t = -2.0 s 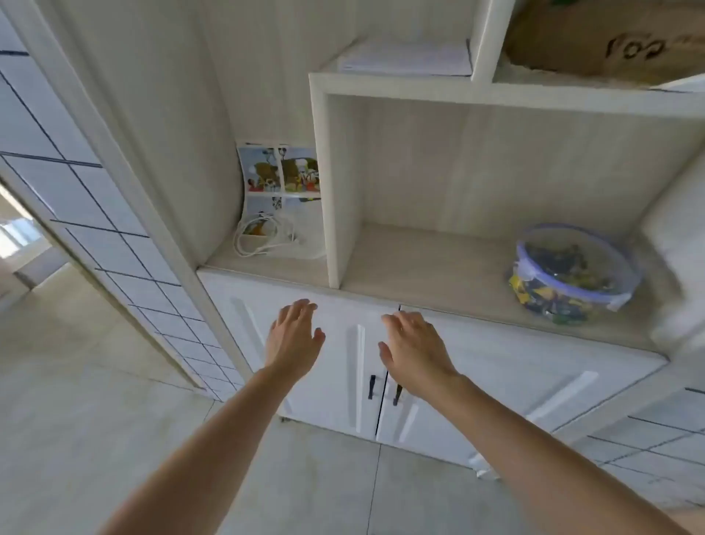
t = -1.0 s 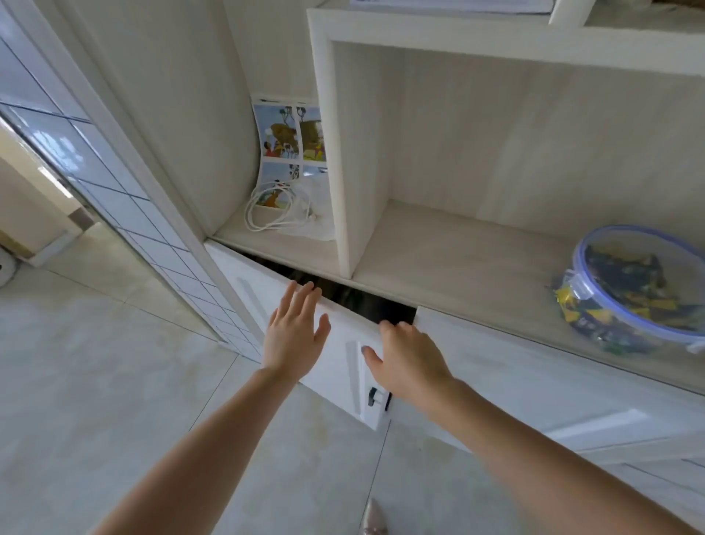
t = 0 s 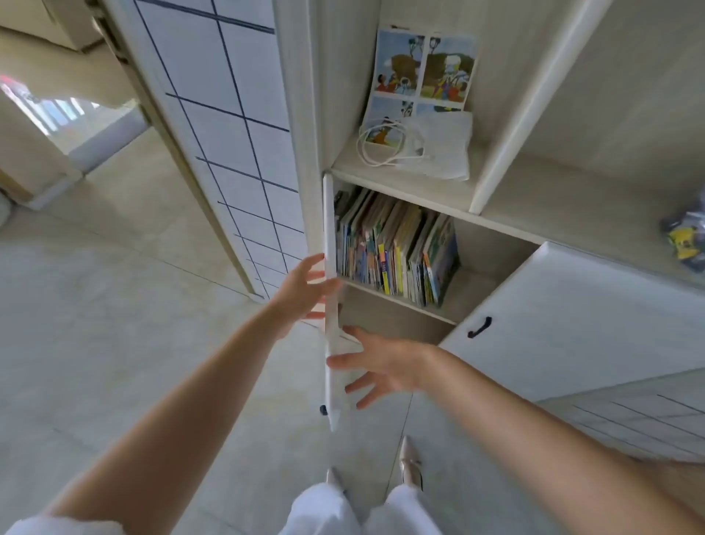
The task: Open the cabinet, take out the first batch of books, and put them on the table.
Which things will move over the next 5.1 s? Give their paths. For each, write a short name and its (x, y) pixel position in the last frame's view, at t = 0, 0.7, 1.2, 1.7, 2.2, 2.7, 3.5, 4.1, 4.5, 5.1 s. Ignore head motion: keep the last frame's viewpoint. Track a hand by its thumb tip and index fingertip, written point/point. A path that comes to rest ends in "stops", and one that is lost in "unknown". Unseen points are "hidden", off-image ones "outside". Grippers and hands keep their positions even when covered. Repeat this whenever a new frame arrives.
white cabinet door with black handle: (332, 320) (259, 285) (239, 290) stops
stack of books with green math textbook on top: (434, 263) (434, 263) (434, 263) (434, 263) (434, 263) (432, 254) (450, 252) (427, 285) (416, 296) (398, 301)
left hand: (341, 281)/(326, 255) (242, 260)/(253, 250) (291, 222)/(307, 203) (390, 281)/(397, 268) (416, 289)/(407, 269) (425, 285)/(415, 269) (447, 283)/(430, 268) (421, 311)/(410, 296) (407, 316)/(397, 299) (391, 318)/(383, 306)
right hand: (326, 366)/(338, 331) (189, 311)/(215, 303) (368, 293)/(363, 293) (434, 260)/(435, 269) (404, 237)/(422, 249) (416, 255)/(423, 255) (437, 260)/(442, 261) (435, 258)/(429, 282) (437, 282)/(427, 249) (421, 290)/(417, 260)

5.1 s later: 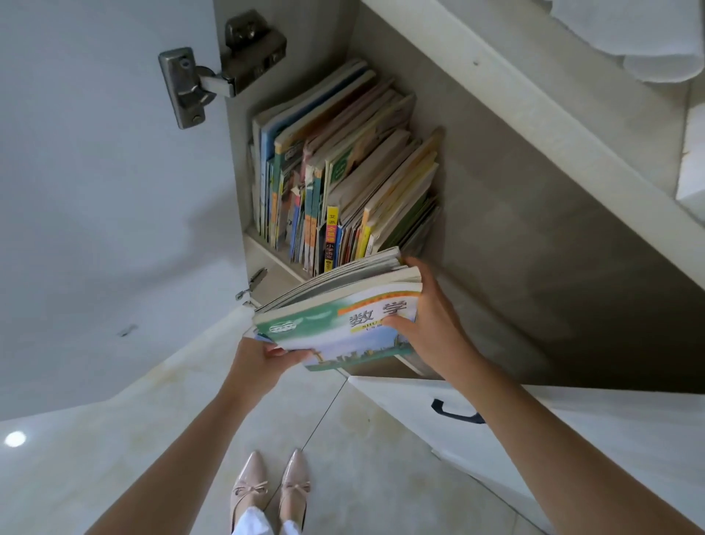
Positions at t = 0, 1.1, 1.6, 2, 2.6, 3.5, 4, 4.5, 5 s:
left hand: (312, 357)/(306, 325) outside unknown
right hand: (386, 320)/(399, 261) outside unknown

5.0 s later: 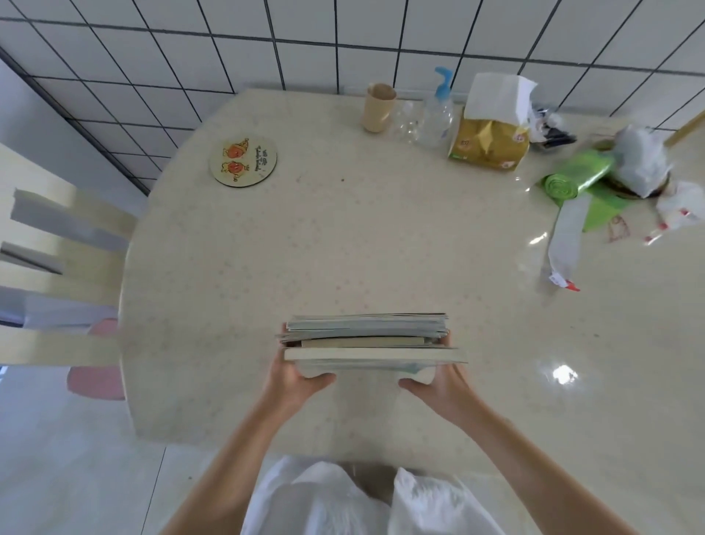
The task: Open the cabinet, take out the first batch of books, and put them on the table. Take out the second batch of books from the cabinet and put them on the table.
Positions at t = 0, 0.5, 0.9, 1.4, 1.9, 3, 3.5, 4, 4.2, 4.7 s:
stack of books with green math textbook on top: (369, 342) (366, 341) (353, 316) (343, 290) (345, 296) (384, 379) hidden hidden hidden hidden
left hand: (338, 377)/(317, 338) (336, 362)/(314, 343) (325, 344)/(318, 324) (326, 312)/(316, 309) (321, 331)/(312, 320) outside outside outside outside unknown
right hand: (396, 381)/(408, 329) (396, 367)/(410, 339) (395, 338)/(396, 327) (380, 309)/(383, 309) (388, 323)/(391, 337) outside outside outside unknown

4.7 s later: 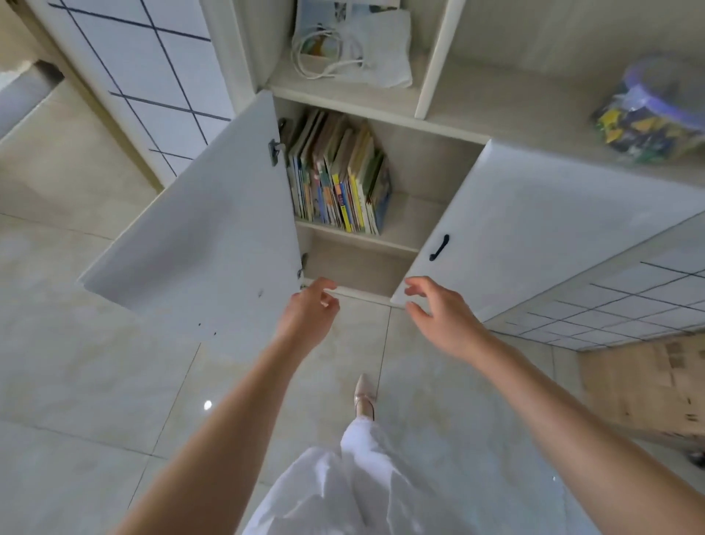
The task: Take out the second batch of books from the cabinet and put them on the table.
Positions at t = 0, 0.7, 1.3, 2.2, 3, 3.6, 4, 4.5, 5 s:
stack of books with blue cartoon book on top: (368, 182) (368, 182) (370, 179) (391, 176) (373, 215) (372, 232) (363, 235) (351, 263) (346, 278)
left hand: (333, 300)/(337, 287) (353, 216)/(349, 206) (362, 202)/(348, 181) (387, 210)/(369, 192) (366, 242)/(355, 232) (357, 254)/(348, 233) (351, 254)/(347, 238) (315, 269)/(310, 237) (300, 255)/(294, 223)
right hand: (408, 302)/(406, 281) (370, 191)/(372, 190) (341, 152)/(360, 175) (375, 178)/(375, 184) (389, 216)/(386, 187) (383, 223)/(373, 205) (384, 227)/(379, 209) (378, 247)/(374, 225) (373, 257)/(371, 242)

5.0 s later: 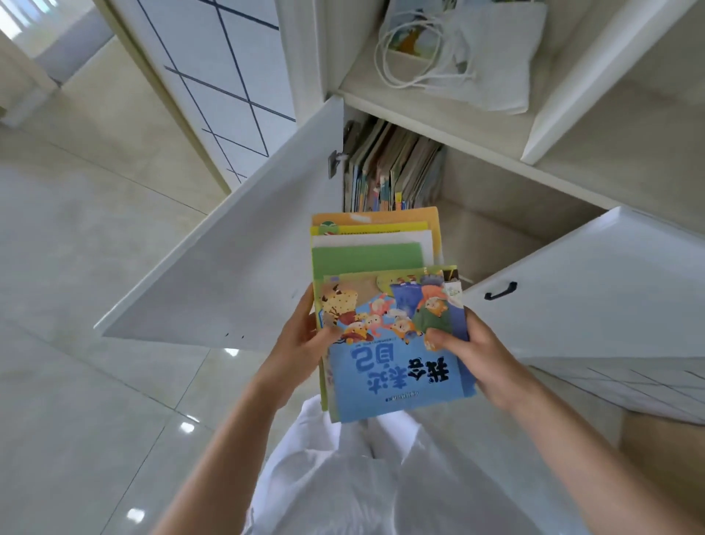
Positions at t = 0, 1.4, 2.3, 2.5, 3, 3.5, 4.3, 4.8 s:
stack of books with blue cartoon book on top: (388, 320) outside outside outside hidden hidden hidden hidden
left hand: (343, 322)/(343, 283) outside outside unknown
right hand: (429, 334)/(430, 311) outside outside outside unknown

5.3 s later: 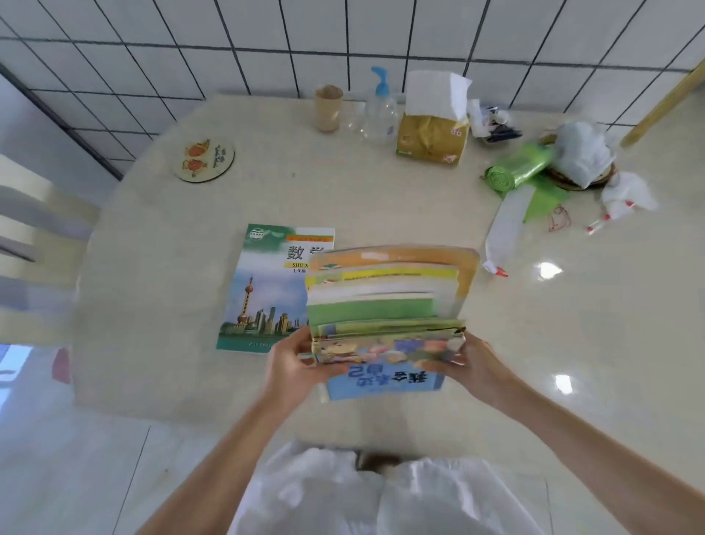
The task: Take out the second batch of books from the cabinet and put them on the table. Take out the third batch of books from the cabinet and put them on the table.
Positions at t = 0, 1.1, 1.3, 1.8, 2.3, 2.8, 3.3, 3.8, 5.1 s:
stack of books with blue cartoon book on top: (386, 325) (273, 287) (274, 287) (274, 288) (269, 287) (264, 294) (264, 294) hidden hidden
left hand: (347, 376)/(332, 338) (240, 291)/(234, 289) (242, 291)/(236, 292) (244, 298)/(233, 293) (234, 297)/(227, 291) (210, 328)/(214, 296) (256, 522)/(283, 508) outside unknown
right hand: (419, 369)/(425, 343) (296, 299)/(306, 294) (295, 300)/(310, 294) (295, 316)/(321, 307) (301, 317)/(322, 306) (297, 377)/(334, 361) outside outside unknown

